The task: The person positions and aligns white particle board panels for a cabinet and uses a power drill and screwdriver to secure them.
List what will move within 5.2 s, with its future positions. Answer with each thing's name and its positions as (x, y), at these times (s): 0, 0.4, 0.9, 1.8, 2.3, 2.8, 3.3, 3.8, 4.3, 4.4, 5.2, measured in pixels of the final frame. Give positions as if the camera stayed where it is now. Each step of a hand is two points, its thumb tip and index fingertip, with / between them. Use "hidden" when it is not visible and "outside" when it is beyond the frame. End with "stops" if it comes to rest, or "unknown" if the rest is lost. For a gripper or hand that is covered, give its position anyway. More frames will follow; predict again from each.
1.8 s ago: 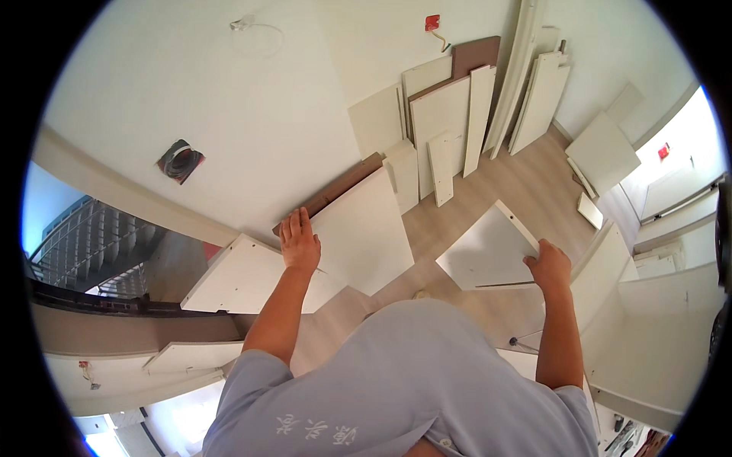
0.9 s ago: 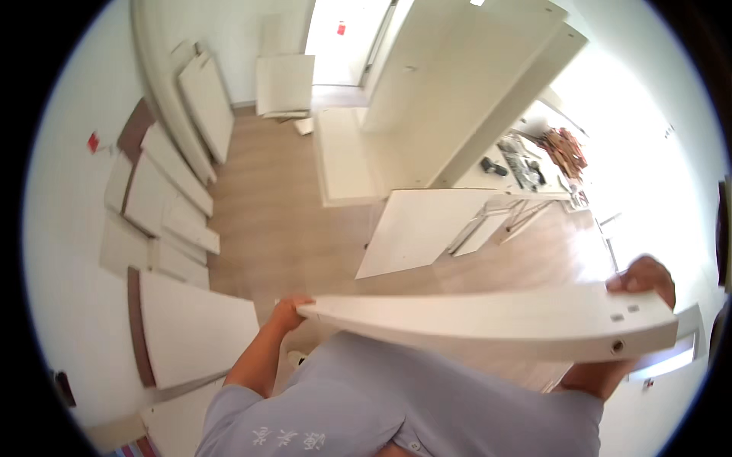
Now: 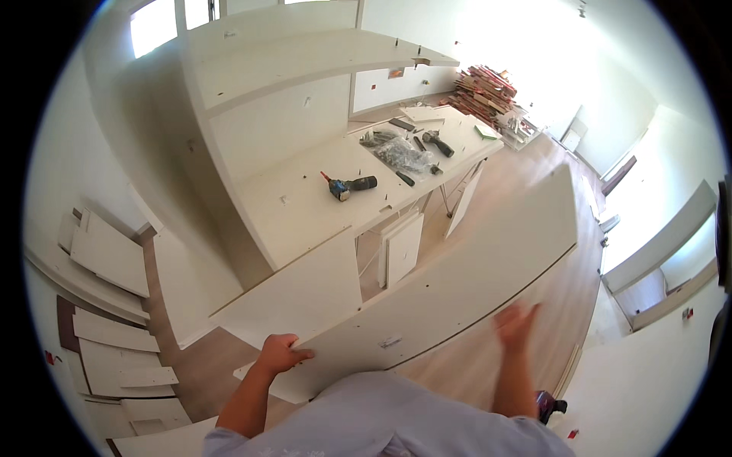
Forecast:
long white panel with groove: (440, 297) (427, 257) (444, 221) (425, 172) (426, 161) (421, 162) (426, 148) stops
blue-black cordless drill with red bit: (348, 186) (348, 186) (348, 186) (348, 186) (348, 186) (348, 186) (348, 186) (339, 190) (351, 186) (371, 171) (433, 118)
left hand: (307, 359)/(295, 357) (374, 257)/(354, 264) (364, 253)/(354, 261) (390, 202)/(385, 217) (383, 187)/(378, 200) (376, 179)/(366, 195) (369, 179)/(365, 188) (341, 192)/(331, 207) (341, 190)/(340, 193) (360, 177)/(359, 179) (441, 130)/(436, 136)
right hand: (526, 293)/(507, 286) (494, 246)/(479, 245) (482, 216)/(466, 226) (457, 152)/(448, 163) (452, 148)/(446, 161) (449, 158)/(444, 166) (466, 178)/(464, 182) (489, 209)/(489, 212) (468, 205)/(466, 209) (461, 189)/(458, 194) (433, 130)/(424, 141)

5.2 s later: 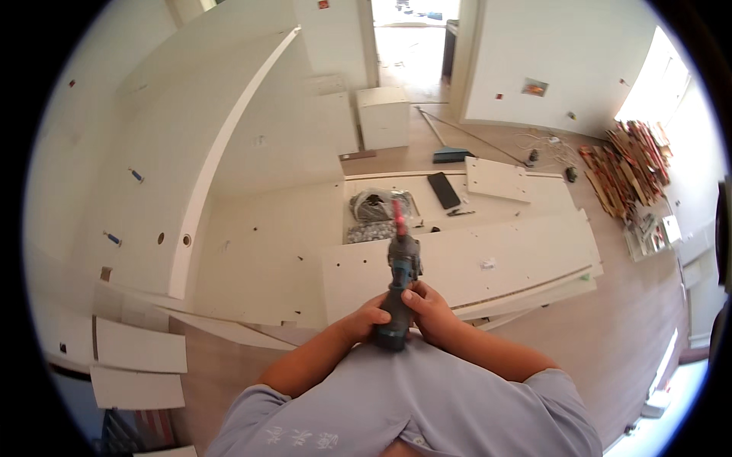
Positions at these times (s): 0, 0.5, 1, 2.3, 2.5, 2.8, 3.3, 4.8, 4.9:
blue-black cordless drill with red bit: (399, 280) (433, 269) (490, 314) (512, 318) (505, 315) (500, 313) (508, 318) (503, 310) (503, 312)
clear plastic bag of grey fittings: (371, 232) (371, 232) (371, 232) (371, 232) (370, 234) (368, 232) (354, 228) stops
left hand: (388, 315)/(413, 300) (379, 305)/(376, 302) (356, 235)/(353, 234) (341, 241)/(332, 243) (345, 249)/(339, 259) (336, 230)/(331, 230) (306, 234)/(305, 237) (335, 254)/(330, 251) (338, 254)/(333, 251)
right hand: (404, 291)/(396, 290) (417, 284)/(421, 274) (477, 322)/(483, 317) (499, 329)/(504, 325) (494, 325)/(499, 321) (489, 324)/(495, 319) (495, 329)/(501, 324) (492, 322)/(498, 316) (491, 324)/(498, 318)

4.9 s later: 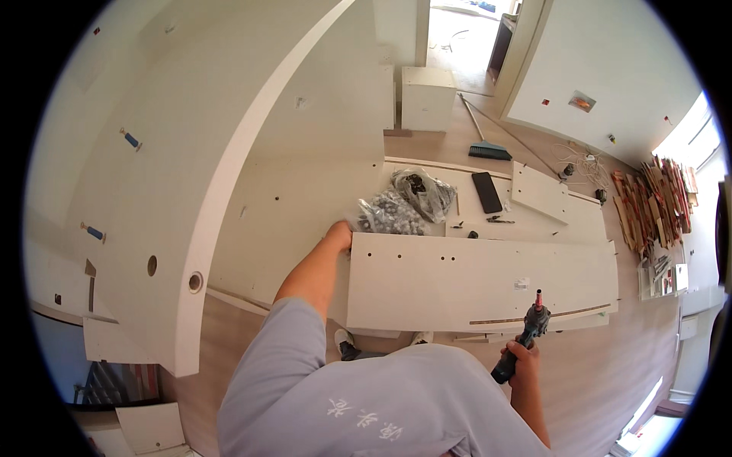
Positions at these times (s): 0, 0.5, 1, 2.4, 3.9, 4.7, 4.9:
blue-black cordless drill with red bit: (526, 337) (528, 335) (534, 322) (493, 291) (479, 253) (472, 291) (477, 291)
handful of small dark screws: hidden (341, 233) (323, 238) (389, 286) hidden (390, 279) (398, 279)
left hand: (361, 239)/(354, 234) (347, 239)/(345, 233) (325, 243)/(322, 237) (388, 277)/(393, 277) (345, 254)/(345, 255) (383, 267)/(391, 262) (395, 275)/(403, 271)
right hand: (511, 345)/(517, 339) (513, 346)/(521, 339) (515, 337)/(525, 319) (487, 307)/(484, 294) (486, 273)/(491, 256) (466, 312)/(467, 301) (471, 313)/(471, 302)

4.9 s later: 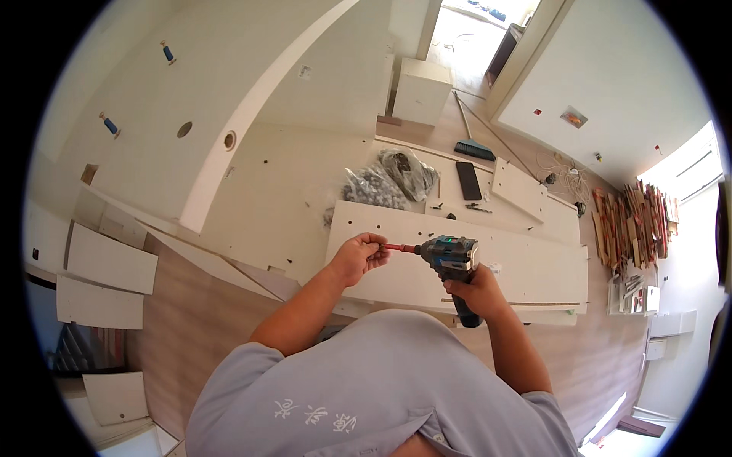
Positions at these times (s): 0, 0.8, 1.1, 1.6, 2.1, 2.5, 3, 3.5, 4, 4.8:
blue-black cordless drill with red bit: (454, 265) (467, 246) (450, 229) (446, 227) (463, 226) (437, 260) (434, 245) (412, 217) (389, 219) (396, 215)
handful of small dark screws: (379, 248) hidden hidden hidden hidden (355, 239) (348, 231) (342, 224) (337, 217) hidden
left hand: (376, 243)/(384, 241) (329, 225)/(333, 224) (335, 213)/(338, 226) (339, 214)/(337, 229) (313, 217)/(317, 220) (347, 228)/(352, 226) (345, 229)/(349, 227) (339, 218)/(339, 221) stops
right hand: (446, 285)/(448, 275) (460, 264)/(468, 253) (458, 250)/(463, 237) (453, 249)/(460, 234) (463, 251)/(467, 237) (432, 279)/(429, 265) (427, 264)/(430, 253) (418, 238)/(421, 222) (415, 230)/(415, 221) (417, 229)/(416, 220)

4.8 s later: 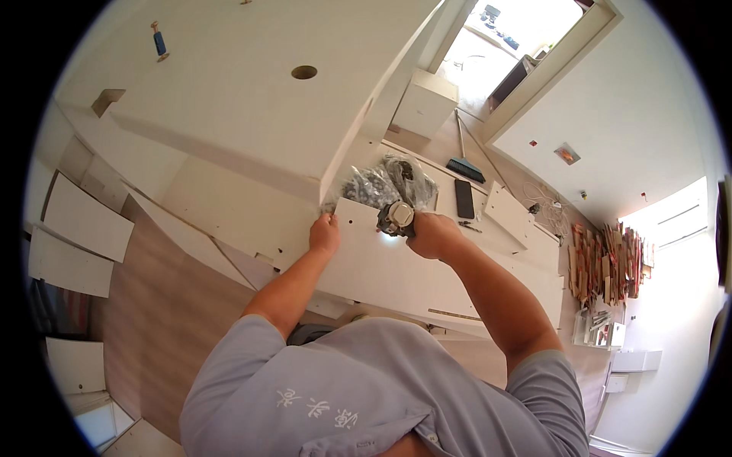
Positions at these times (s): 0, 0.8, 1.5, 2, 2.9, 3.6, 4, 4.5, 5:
blue-black cordless drill with red bit: (399, 221) (424, 253) (426, 259) (408, 224) (374, 204) (306, 254) (244, 195) (245, 179) (249, 174)
handful of small dark screws: hidden (350, 228) (365, 236) hidden hidden hidden hidden hidden hidden
left hand: (335, 214)/(333, 217) (338, 213)/(357, 212) (360, 222)/(379, 227) (338, 215)/(338, 221) (340, 211)/(340, 221) (296, 265)/(300, 235) (243, 217)/(235, 222) (246, 190)/(238, 201) (235, 207)/(233, 203)
right hand: (418, 237)/(417, 229) (417, 271)/(412, 259) (420, 273)/(416, 260) (400, 240)/(404, 234) (389, 223)/(391, 209) (309, 267)/(314, 258) (362, 307)/(365, 303) (349, 374)/(353, 374) (354, 384)/(357, 383)

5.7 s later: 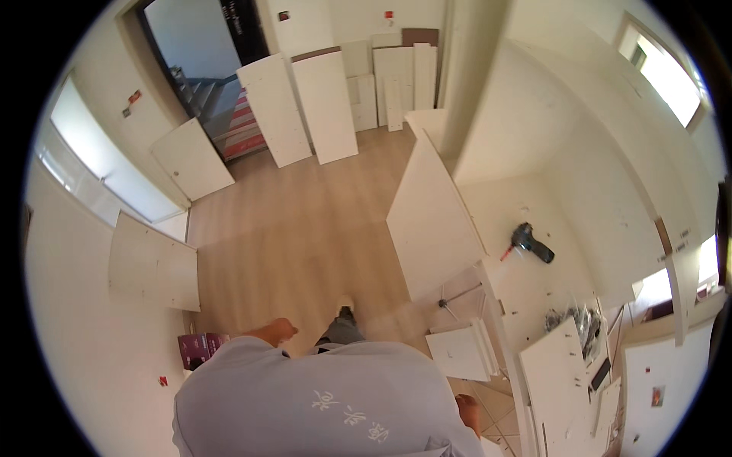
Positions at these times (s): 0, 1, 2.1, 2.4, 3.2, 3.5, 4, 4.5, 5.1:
white notched panel with drilled holes: (276, 111) (276, 111) (276, 111) (278, 107) (281, 123) (297, 129) (371, 221) (449, 330) (474, 336)
left hand: (296, 335)/(291, 337) (270, 285)/(270, 285) (256, 93)/(255, 96) (260, 73)/(255, 67) (265, 89)/(266, 84) (279, 91)/(285, 86) (337, 172)/(350, 168) (449, 307)/(462, 303) (501, 351)/(510, 344)
right hand: (458, 397)/(458, 395) (410, 343)/(415, 343) (354, 252)/(361, 254) (335, 223)/(339, 228) (313, 216)/(318, 222) (298, 260)/(300, 265) (276, 363)/(277, 362) (270, 366)/(272, 365) (310, 451)/(308, 448)

